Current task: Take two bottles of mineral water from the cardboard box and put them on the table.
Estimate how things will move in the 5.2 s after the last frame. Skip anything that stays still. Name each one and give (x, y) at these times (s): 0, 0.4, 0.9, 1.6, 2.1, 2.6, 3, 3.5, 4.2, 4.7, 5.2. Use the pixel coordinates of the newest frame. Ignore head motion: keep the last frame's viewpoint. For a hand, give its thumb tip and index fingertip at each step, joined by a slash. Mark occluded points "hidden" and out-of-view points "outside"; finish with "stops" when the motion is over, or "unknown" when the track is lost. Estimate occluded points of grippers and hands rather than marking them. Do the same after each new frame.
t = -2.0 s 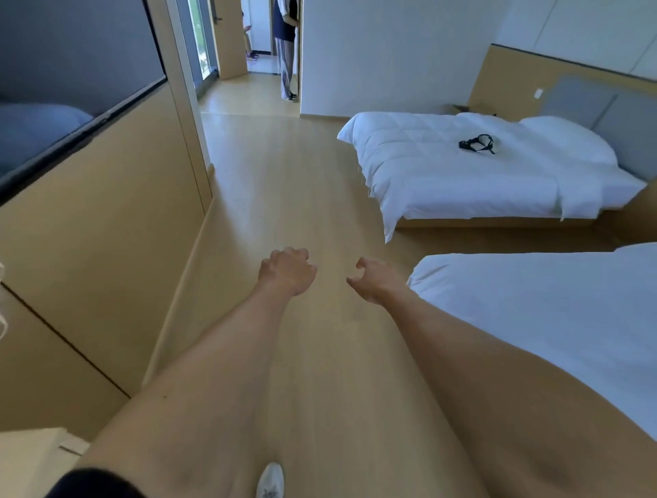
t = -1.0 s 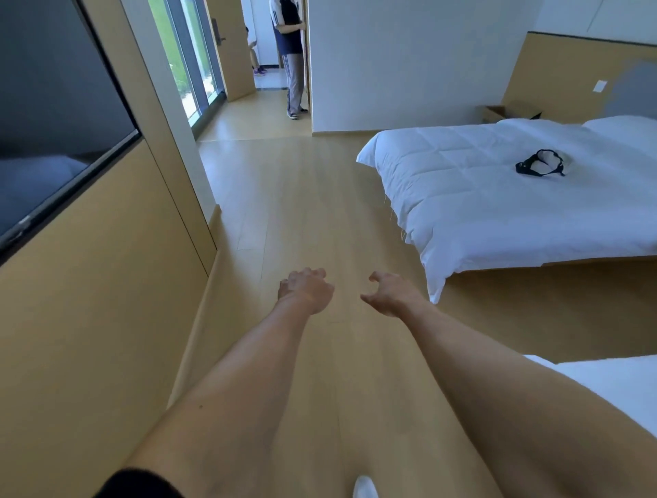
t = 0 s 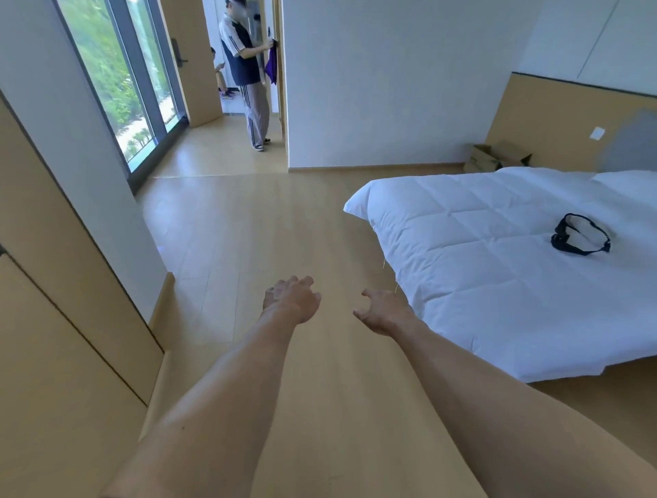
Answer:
left hand: (317, 291)/(310, 281) (318, 235)/(313, 231) (319, 187)/(313, 186) (294, 149)/(292, 149) (296, 139)/(295, 140) (299, 121)/(302, 123) (314, 119)/(317, 120) (332, 108)/(337, 109) (368, 103)/(372, 104) (398, 105)/(401, 106) (422, 101)/(425, 103)
right hand: (354, 308)/(364, 291) (345, 244)/(354, 234) (338, 193)/(342, 189) (309, 153)/(314, 153) (309, 141)/(313, 143) (315, 127)/(318, 129) (329, 123)/(333, 125) (343, 113)/(348, 115) (375, 109)/(380, 112) (403, 109)/(409, 112) (426, 105)/(431, 109)

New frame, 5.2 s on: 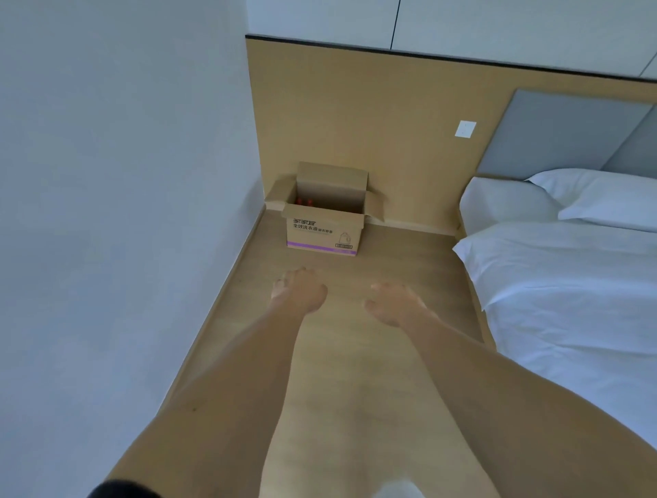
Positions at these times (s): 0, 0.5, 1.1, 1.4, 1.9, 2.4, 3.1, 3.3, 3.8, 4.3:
left hand: (318, 285)/(314, 273) (309, 204)/(308, 202) (320, 161)/(318, 163) (324, 145)/(323, 146) (327, 142)/(326, 144) (334, 149)/(332, 150) (326, 196)/(325, 195) (324, 212)/(325, 210) (321, 222)/(323, 222) (326, 224)/(328, 220)
right hand: (366, 302)/(373, 292) (339, 213)/(345, 212) (346, 168)/(352, 172) (345, 150)/(353, 152) (346, 146)/(352, 150) (342, 153)/(347, 156) (342, 199)/(345, 200) (342, 212)/(343, 213) (344, 224)/(344, 226) (337, 226)/(338, 223)

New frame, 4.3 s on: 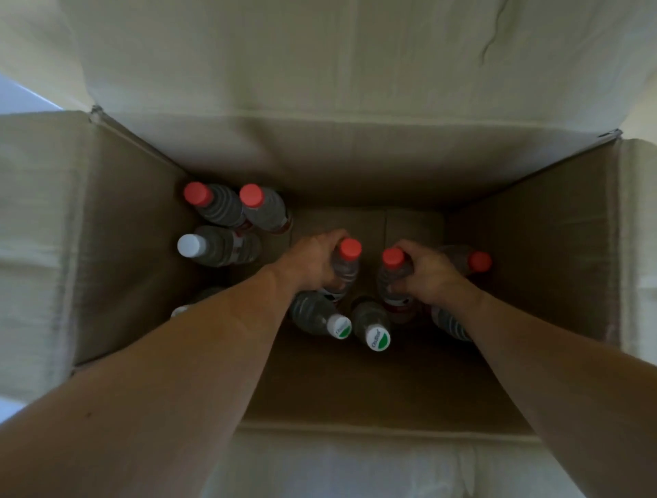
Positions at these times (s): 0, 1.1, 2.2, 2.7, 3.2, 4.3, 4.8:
red-capped water bottle with red label: (343, 269) (383, 251) hidden hidden hidden hidden hidden
red-capped water bottle with red label: (395, 277) (466, 238) hidden hidden hidden hidden hidden
left hand: (344, 289)/(348, 244) (381, 263)/(380, 199) unknown
right hand: (390, 294)/(392, 256) (451, 252)/(445, 203) unknown

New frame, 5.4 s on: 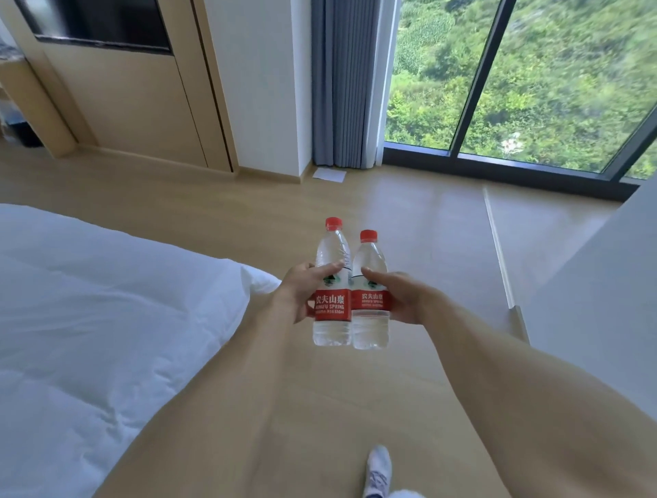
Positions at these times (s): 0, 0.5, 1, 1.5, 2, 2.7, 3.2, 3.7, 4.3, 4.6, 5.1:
red-capped water bottle with red label: (333, 284) (330, 196) (309, 157) (268, 123) (216, 110) (163, 96) (119, 91) (93, 88) (58, 75) (42, 75) (3, 67)
red-capped water bottle with red label: (370, 292) (355, 200) (329, 160) (285, 122) (231, 110) (177, 94) (133, 86) (107, 85) (71, 73) (55, 71) (16, 63)
left hand: (348, 262)/(338, 272) (343, 178)/(332, 189) (317, 143)/(311, 151) (272, 108)/(267, 119) (219, 97)/(214, 107) (162, 85)/(157, 93) (119, 79)/(114, 88) (92, 77)/(87, 86) (55, 64)/(51, 73) (39, 64)/(35, 74) outside
right hand: (357, 274)/(352, 286) (347, 187)/(344, 201) (320, 147)/(321, 161) (276, 111)/(280, 123) (222, 101)/(226, 111) (167, 86)/(169, 96) (122, 79)/(126, 88) (96, 77)/(101, 88) (60, 65)/(66, 76) (43, 64)/(48, 73) (3, 55)/(11, 65)

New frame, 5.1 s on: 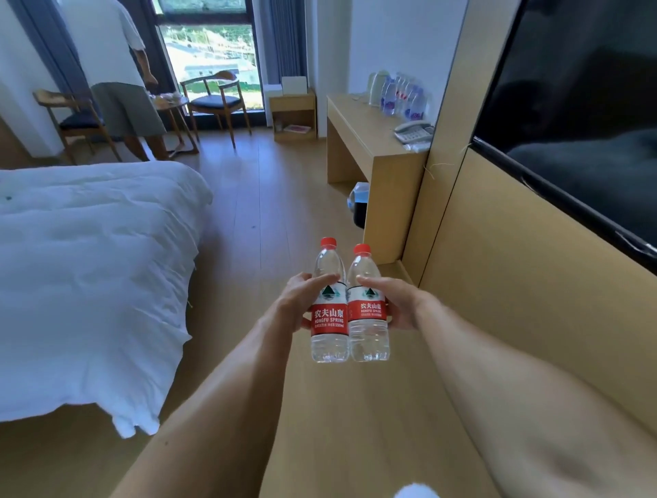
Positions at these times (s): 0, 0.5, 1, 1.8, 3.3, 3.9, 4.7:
red-capped water bottle with red label: (330, 303) (314, 217) (306, 175) (291, 120) (309, 64) (339, 46) (362, 50)
red-capped water bottle with red label: (366, 305) (340, 217) (327, 174) (306, 123) (318, 73) (348, 60) (369, 59)
left hand: (342, 277)/(326, 281) (322, 197)/(310, 206) (312, 156)/(303, 165) (298, 116)/(294, 124) (325, 81)/(324, 86) (367, 85)/(371, 87) (380, 95)/(389, 90)
right hand: (352, 282)/(354, 294) (330, 199)/(331, 215) (319, 159)/(321, 174) (303, 118)/(305, 130) (327, 84)/(328, 93) (368, 87)/(373, 94) (385, 96)/(395, 94)

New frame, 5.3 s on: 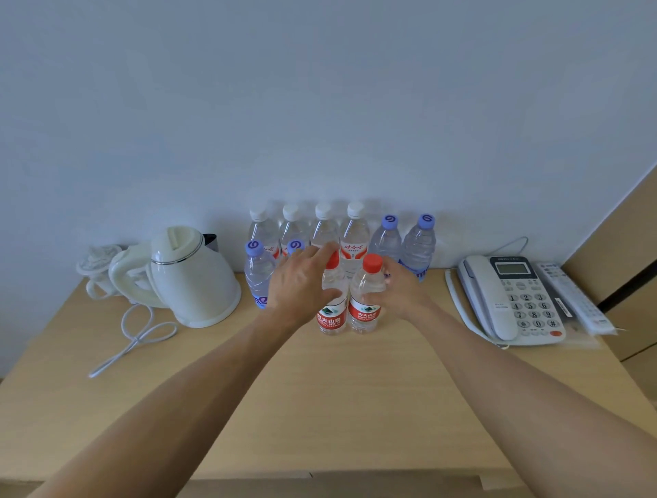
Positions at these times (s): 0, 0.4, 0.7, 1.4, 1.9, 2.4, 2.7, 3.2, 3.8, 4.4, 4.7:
red-capped water bottle with red label: (331, 295) (337, 286) (342, 277) (331, 265) (325, 270) (315, 275) (309, 269) (309, 269) (309, 269) hidden hidden
red-capped water bottle with red label: (366, 296) (369, 295) (369, 291) (365, 274) (365, 275) (365, 276) (369, 284) (369, 284) (369, 284) hidden hidden
left hand: (338, 291)/(332, 249) (333, 270)/(326, 244) (339, 258)/(329, 235) (337, 242)/(324, 226) (338, 243)/(324, 229) (346, 241)/(324, 233) (344, 194)/(329, 193) (465, 203)/(455, 191) outside outside outside
right hand: (357, 295)/(365, 266) (360, 291)/(376, 267) (365, 290)/(377, 265) (362, 276)/(381, 260) (362, 276)/(379, 258) (363, 273)/(378, 255) (388, 253)/(389, 232) (478, 235)/(493, 231) outside outside unknown

